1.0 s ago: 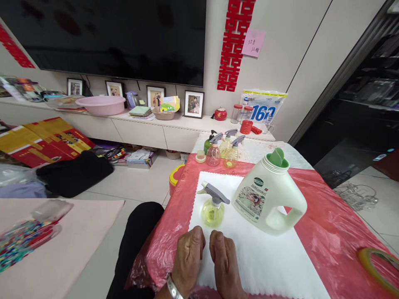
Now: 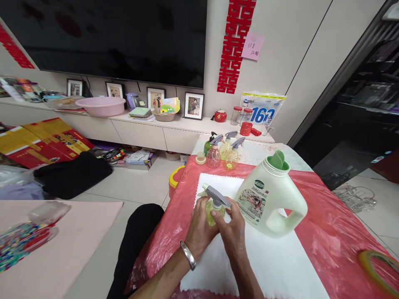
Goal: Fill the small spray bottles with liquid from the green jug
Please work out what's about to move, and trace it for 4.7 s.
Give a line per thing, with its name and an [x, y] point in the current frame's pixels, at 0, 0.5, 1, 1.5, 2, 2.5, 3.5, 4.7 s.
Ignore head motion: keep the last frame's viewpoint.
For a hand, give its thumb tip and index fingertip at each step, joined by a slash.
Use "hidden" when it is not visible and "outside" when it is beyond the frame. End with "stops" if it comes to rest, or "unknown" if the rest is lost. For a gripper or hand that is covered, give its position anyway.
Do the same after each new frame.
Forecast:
round yellow bottle: [214, 213] [213, 215] [213, 215] [213, 215] [213, 216] [213, 216] [213, 217] [226, 233]
gray and pale green spray head: [216, 197] [215, 198] [215, 199] [215, 198] [216, 199] [216, 198] [215, 199] [251, 205]
left hand: [221, 217]/[213, 199] [225, 212]/[222, 208] [225, 212]/[224, 203] [226, 214]/[221, 203] [225, 216]/[219, 199] [226, 216]/[220, 199] [225, 216]/[221, 198] [223, 244]/[228, 212]
right hand: [214, 210]/[220, 199] [216, 205]/[213, 199] [213, 207]/[212, 200] [213, 207]/[212, 199] [212, 207]/[212, 200] [213, 207]/[211, 199] [212, 207]/[212, 200] [244, 218]/[243, 202]

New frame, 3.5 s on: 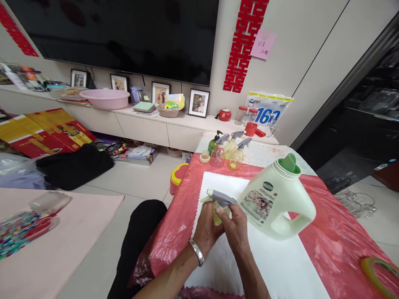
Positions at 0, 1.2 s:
round yellow bottle: [219, 216] [235, 233]
gray and pale green spray head: [222, 199] [262, 206]
left hand: [231, 216]/[226, 198] [233, 245]/[236, 213]
right hand: [218, 206]/[217, 200] [254, 220]/[252, 203]

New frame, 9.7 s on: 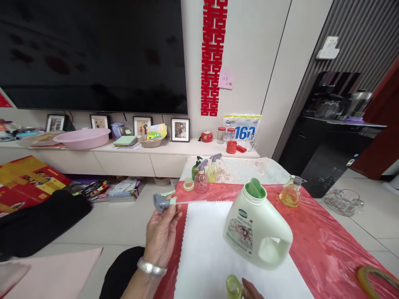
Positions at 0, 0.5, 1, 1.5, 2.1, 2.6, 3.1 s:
ribbed yellow bottle: hidden hidden [235, 294] [205, 253] [211, 242] stops
gray and pale green spray head: [164, 202] [196, 209] [196, 214] stops
light green detergent jug: [256, 228] [256, 228] [256, 228] [256, 228] [258, 225] [259, 225] [277, 238]
left hand: [178, 204]/[171, 202] [206, 210]/[202, 210] [208, 229]/[209, 236] [217, 263]/[210, 235] [220, 254]/[207, 226] stops

